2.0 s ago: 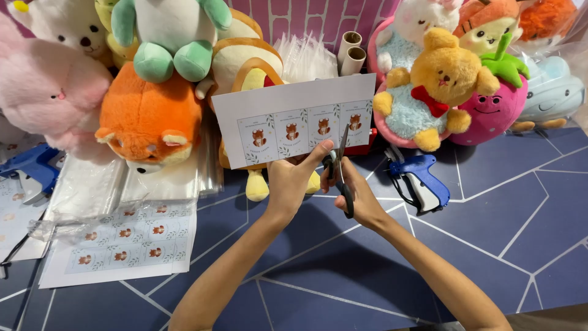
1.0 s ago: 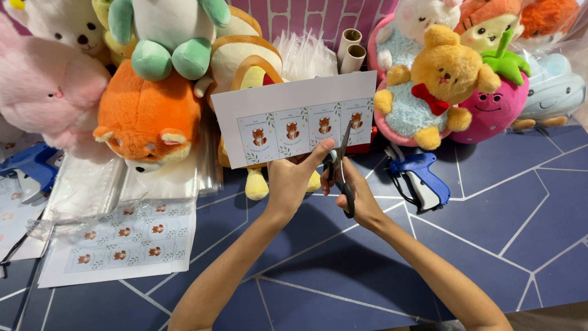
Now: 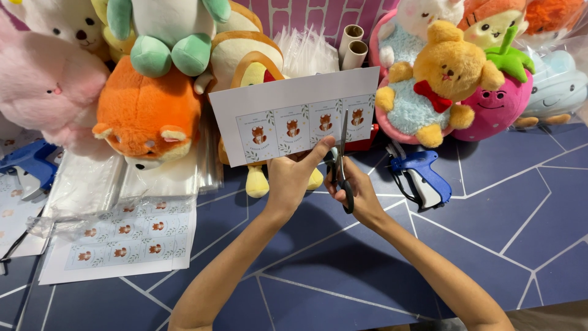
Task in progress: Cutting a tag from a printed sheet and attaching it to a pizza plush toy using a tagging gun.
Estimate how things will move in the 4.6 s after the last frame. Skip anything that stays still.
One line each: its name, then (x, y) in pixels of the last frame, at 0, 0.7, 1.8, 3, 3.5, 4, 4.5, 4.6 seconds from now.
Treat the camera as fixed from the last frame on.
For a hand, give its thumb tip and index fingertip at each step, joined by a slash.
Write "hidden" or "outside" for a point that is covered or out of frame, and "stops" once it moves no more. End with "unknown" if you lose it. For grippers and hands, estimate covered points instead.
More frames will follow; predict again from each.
printed strip of fox tags: (295, 118) (295, 117) (295, 117) (295, 118) (295, 118) (305, 124) stops
left hand: (334, 141)/(316, 125) (333, 143)/(317, 130) (333, 142)/(318, 132) (332, 149)/(317, 142) (336, 141)/(322, 133) (346, 146)/(329, 140) (345, 143)/(331, 144) (343, 147)/(329, 147)
right hand: (334, 196)/(328, 179) (331, 192)/(328, 182) (330, 188)/(330, 184) (328, 183)/(333, 187) (328, 185)/(334, 189) (335, 183)/(337, 185) stops

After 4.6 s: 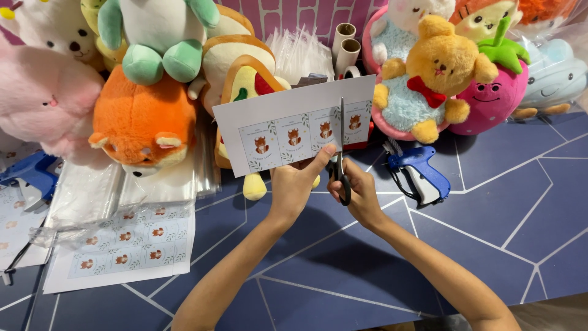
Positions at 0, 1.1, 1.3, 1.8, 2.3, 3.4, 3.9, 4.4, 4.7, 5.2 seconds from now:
black-handled scissors: (339, 157) (331, 161) (334, 168) (439, 90) (397, 88) (372, 102) (337, 181) (338, 180) (346, 178) (345, 178)
printed strip of fox tags: (296, 126) (281, 117) (256, 107) (290, 105) (304, 87) (293, 78) (289, 83) (306, 89) (311, 93) (314, 95)
left hand: (334, 148)/(322, 148) (322, 137)/(304, 129) (302, 128)/(288, 117) (318, 140)/(309, 133) (307, 128)/(302, 130) (295, 126)/(289, 118) (292, 126)/(282, 118) (304, 134)/(297, 124) (312, 138)/(303, 128) (317, 140)/(306, 131)
right hand: (329, 180)/(334, 184) (322, 192)/(321, 182) (333, 208)/(332, 198) (396, 112)/(383, 110) (353, 124)/(355, 118) (348, 136)/(345, 129) (328, 214)/(341, 208) (328, 208)/(330, 202) (333, 203)/(335, 200) (331, 204)/(336, 201)

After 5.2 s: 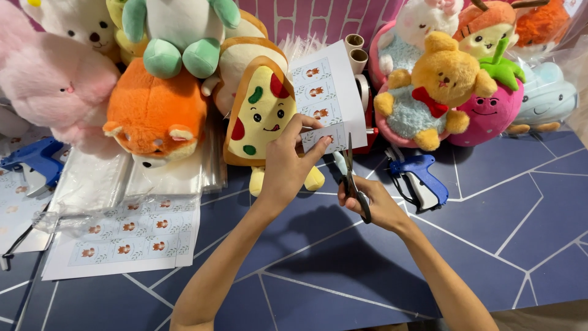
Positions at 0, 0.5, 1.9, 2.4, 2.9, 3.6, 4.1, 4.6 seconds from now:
printed strip of fox tags: (329, 96) (333, 89) (332, 87) (331, 88) (331, 87) (331, 85) (332, 84) (331, 81)
left hand: (330, 139)/(319, 130) (340, 146)/(330, 136) stops

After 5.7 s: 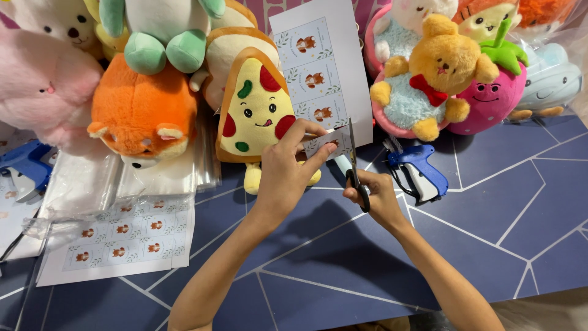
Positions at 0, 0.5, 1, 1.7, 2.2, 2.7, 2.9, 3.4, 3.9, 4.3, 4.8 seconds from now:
black-handled scissors: (354, 167) (354, 166) (354, 167) (353, 166) (356, 159) (368, 191) (371, 206) (384, 239) (373, 146) (341, 137) (354, 130)
printed strip of fox tags: (323, 68) (325, 67) (328, 67) (330, 66) (338, 60) (329, 118) (320, 139) (319, 195) stops
single small fox tag: (327, 144) (327, 145) (328, 145) (329, 143) (331, 147) (322, 146) (318, 163) (304, 170) (306, 165) (316, 178) (310, 153)
left hand: (336, 147)/(324, 135) (338, 147)/(325, 134) (339, 147)/(325, 135) (337, 145)/(324, 134) (337, 147)/(326, 136) (316, 147)/(319, 136) (313, 164)/(316, 153) (309, 168)/(310, 154) (320, 164)/(323, 145) (319, 171)/(320, 138) (322, 163)/(311, 148)
right hand: (338, 190)/(351, 198) (338, 189)/(352, 198) (337, 187)/(351, 197) (336, 185)/(349, 198) (340, 178)/(352, 196) (360, 210)/(378, 228) (366, 226)/(385, 242) (392, 259)/(405, 270) (354, 174)/(349, 165) (323, 164)/(324, 161) (328, 152)/(329, 151)

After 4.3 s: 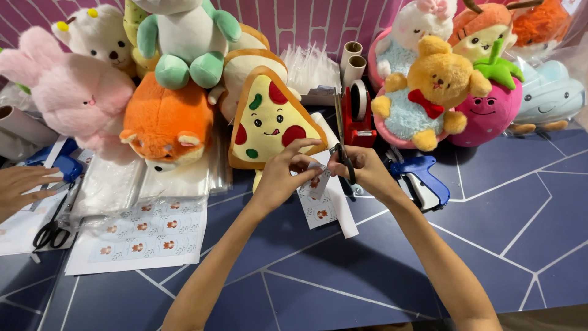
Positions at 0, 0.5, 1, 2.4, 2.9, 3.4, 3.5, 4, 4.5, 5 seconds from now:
black-handled scissors: (341, 143) (353, 136) (347, 140) (324, 180) stops
single small fox tag: (317, 179) (313, 157) (301, 152) stops
left hand: (320, 173)/(321, 143) (323, 165)/(314, 152) (315, 156)/(311, 155) stops
right hand: (324, 167)/(326, 164) (330, 156)/(331, 156) (325, 157)/(324, 161) (308, 202)/(312, 199) (308, 201)/(311, 199) (308, 200)/(312, 198) (307, 200)/(312, 198) stops

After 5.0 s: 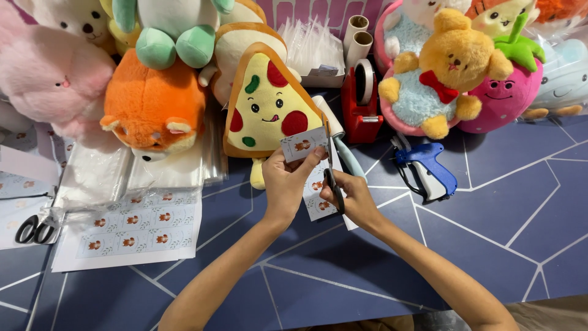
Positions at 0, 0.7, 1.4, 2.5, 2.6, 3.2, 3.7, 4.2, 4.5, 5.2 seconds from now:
black-handled scissors: (331, 170) (331, 169) (331, 169) (415, 199) (415, 205) (400, 180) (409, 188) stops
printed strip of fox tags: (323, 188) (323, 188) (323, 188) (323, 188) (323, 188) (323, 188) (323, 188) (325, 189) (314, 194) (260, 228)
single small fox tag: (304, 144) (305, 144) (306, 145) (300, 155) (300, 159) (308, 179) (326, 182) (370, 197) (363, 204) (355, 207)
left hand: (323, 148)/(317, 145) (323, 146)/(316, 149) (324, 148)/(317, 151) (302, 157)/(306, 157) (303, 165)/(304, 166) (304, 179)/(300, 167) (316, 188)/(311, 184) (311, 200)/(295, 186) (297, 204)/(285, 188) (195, 204)/(189, 194)
right hand: (310, 191)/(317, 194) (316, 187)/(327, 193) (315, 186)/(326, 197) (428, 227)/(437, 219) (427, 226)/(435, 215) (404, 195)/(409, 189) (335, 175)/(332, 170) (369, 184)/(361, 177) (356, 181)/(355, 173) (280, 218)/(273, 206)

